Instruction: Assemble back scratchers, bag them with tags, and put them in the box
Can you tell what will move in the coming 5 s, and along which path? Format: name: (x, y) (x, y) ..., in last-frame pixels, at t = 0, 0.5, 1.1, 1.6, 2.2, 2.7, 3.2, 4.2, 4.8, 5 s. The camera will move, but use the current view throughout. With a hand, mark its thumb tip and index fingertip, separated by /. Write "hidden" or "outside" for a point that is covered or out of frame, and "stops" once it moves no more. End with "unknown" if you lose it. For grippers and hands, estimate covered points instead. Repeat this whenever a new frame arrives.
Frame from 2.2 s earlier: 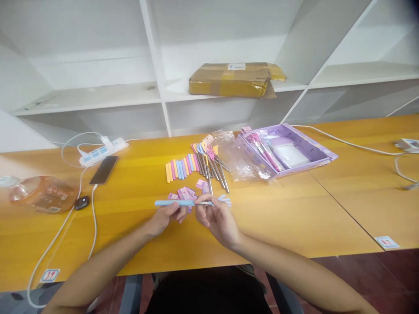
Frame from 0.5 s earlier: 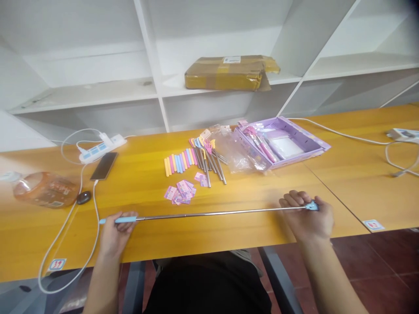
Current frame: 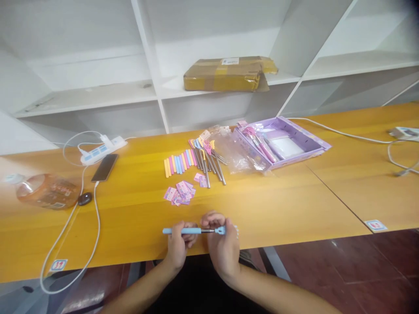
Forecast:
blue telescopic back scratcher: (200, 230) (200, 228) (194, 222) (211, 212) (208, 212) (190, 227) (195, 221) (235, 216) (229, 216) (208, 225)
left hand: (185, 216)/(180, 237) (185, 216)/(182, 240) (169, 220)/(167, 234) (131, 212)/(120, 228) (154, 213)/(147, 226) (195, 217)/(187, 233) (188, 214)/(179, 229) (126, 207)/(125, 228) (142, 213)/(136, 229) (172, 218)/(165, 235)
right hand: (228, 215)/(208, 223) (216, 211)/(212, 229) (246, 194)/(244, 210) (306, 188)/(309, 201) (286, 185)/(280, 196) (219, 209)/(203, 223) (221, 204)/(211, 218) (347, 195)/(326, 203) (320, 193)/(307, 200) (263, 202)/(246, 211)

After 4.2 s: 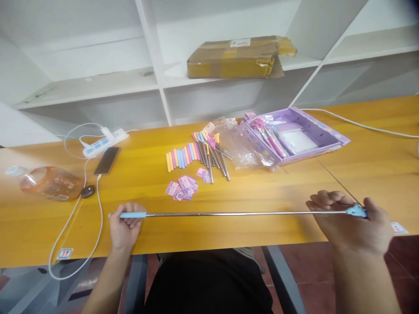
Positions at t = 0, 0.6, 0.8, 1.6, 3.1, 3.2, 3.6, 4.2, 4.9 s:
blue telescopic back scratcher: (239, 214) (232, 213) (210, 221) (202, 181) hidden (181, 175) (187, 174) (212, 163) (201, 171)
clear plastic bag: hidden hidden hidden hidden (182, 136) (162, 153) (169, 178) (145, 178) (148, 179)
left hand: (126, 202)/(126, 222) (142, 207)/(137, 223) (173, 213)/(166, 229) (195, 193)/(197, 193) unknown
right hand: (368, 195)/(341, 202) (336, 192)/(320, 198) (270, 199)/(251, 208) (207, 160)/(207, 174) (213, 160)/(208, 160) (201, 176)/(197, 174) (214, 160)/(192, 175) (212, 160)/(208, 167) (192, 188)/(196, 186)

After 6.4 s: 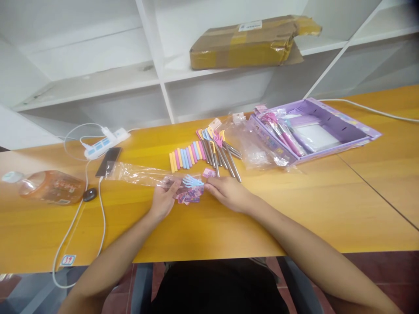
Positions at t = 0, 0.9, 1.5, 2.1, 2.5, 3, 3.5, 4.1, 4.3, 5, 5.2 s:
blue telescopic back scratcher: (204, 184) (203, 185) (203, 187) (184, 178) (183, 184) (176, 180) (173, 177) (165, 171) (168, 173) (181, 178) (180, 178)
clear plastic bag: (144, 175) (145, 173) (143, 174) (135, 169) (150, 171) (155, 172) (168, 172) (163, 170) (166, 172) (176, 173) (176, 172)
left hand: (180, 179)/(181, 180) (178, 178)/(180, 177) (185, 184)/(185, 183) (171, 174)/(173, 174) (185, 183)/(188, 184) (177, 176)/(181, 179) (198, 199)/(199, 194) (187, 186)/(187, 183) (186, 185)/(187, 186) (201, 206)/(197, 206) (202, 208)/(203, 203)
right hand: (205, 185)/(208, 192) (204, 188)/(207, 192) (203, 189)/(205, 191) (204, 187)/(205, 189) (201, 193)/(200, 194) (202, 192)/(203, 196) (197, 203)/(199, 192) (200, 201)/(196, 201) (202, 195)/(197, 196) (198, 203)/(195, 196) (197, 206)/(197, 189)

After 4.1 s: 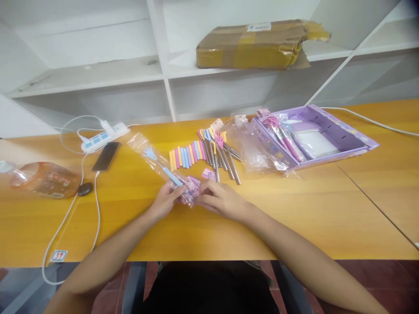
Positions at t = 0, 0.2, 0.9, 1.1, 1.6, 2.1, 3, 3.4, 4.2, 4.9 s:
blue telescopic back scratcher: (164, 169) (167, 172) (180, 178) (180, 178) (179, 179) (181, 180) (191, 185) (192, 186) (196, 191) (200, 234)
clear plastic bag: (163, 168) (165, 171) (176, 172) (175, 171) (175, 175) (174, 173) (188, 180) (188, 181) (194, 188) (200, 236)
left hand: (186, 185)/(187, 183) (185, 184)/(186, 185) (200, 207)/(195, 206) (201, 209)/(202, 204) (198, 205)/(194, 220) (199, 206)/(201, 211) (197, 204)/(195, 218) (197, 206)/(196, 218) (194, 219)/(194, 227) (190, 188)/(186, 182)
right hand: (199, 201)/(195, 201) (202, 196)/(197, 197) (197, 203)/(194, 196) (196, 206)/(197, 189) (195, 204)/(206, 207) (197, 210)/(193, 216) unknown

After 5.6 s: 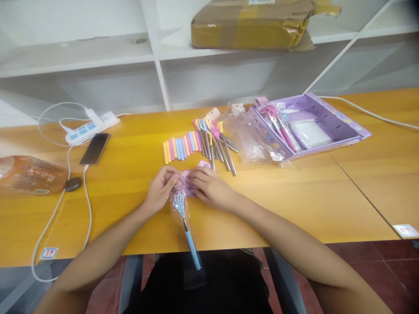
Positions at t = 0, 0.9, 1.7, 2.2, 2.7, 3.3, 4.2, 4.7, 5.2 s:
blue telescopic back scratcher: (187, 229) (193, 242) stops
clear plastic bag: (187, 230) (192, 237) stops
pink paper tag: hidden hidden hidden hidden (203, 171) (193, 177) (190, 185) (189, 187) (185, 190)
left hand: (179, 174)/(178, 175) (189, 190)/(190, 189) (179, 181)/(175, 178) (181, 181)/(187, 181) (180, 181)/(188, 174) (178, 181)/(188, 176) (177, 181)/(188, 175) (182, 181)/(189, 173) (181, 179)/(177, 175)
right hand: (192, 190)/(187, 187) (196, 183)/(198, 181) (198, 178)/(198, 179) (198, 178)/(199, 177) (211, 169)/(209, 159) (199, 181)/(196, 172) (200, 183)/(191, 178) (198, 185)/(191, 180) (193, 194)/(188, 187)

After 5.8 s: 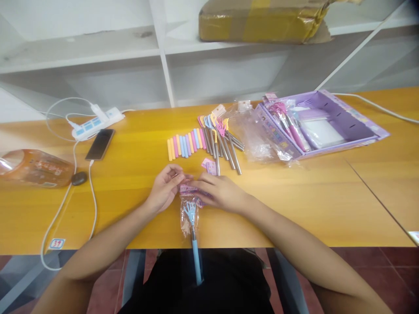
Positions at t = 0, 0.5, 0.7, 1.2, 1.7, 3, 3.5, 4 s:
blue telescopic back scratcher: (194, 242) (195, 240) (196, 240) (197, 240) (196, 239) (197, 238) (196, 236) (193, 181)
clear plastic bag: (193, 235) (193, 235) (195, 235) (196, 235) (196, 234) (197, 234) (196, 233) (187, 181)
pink paper tag: (188, 189) (190, 189) (192, 188) (196, 186) (195, 186) (198, 189) (197, 188) (159, 145)
left hand: (185, 175)/(180, 172) (186, 177)/(184, 172) (183, 181)/(188, 175) (198, 190)/(199, 186) (197, 191)/(197, 186) (197, 191)/(197, 187) (200, 211)/(202, 187) (166, 171)/(164, 159)
right hand: (196, 194)/(187, 184) (198, 185)/(197, 180) (200, 182)/(201, 182) (203, 184)/(203, 184) (202, 194)/(204, 194) (200, 196)/(186, 176) (202, 192)/(190, 174) (195, 194)/(199, 193)

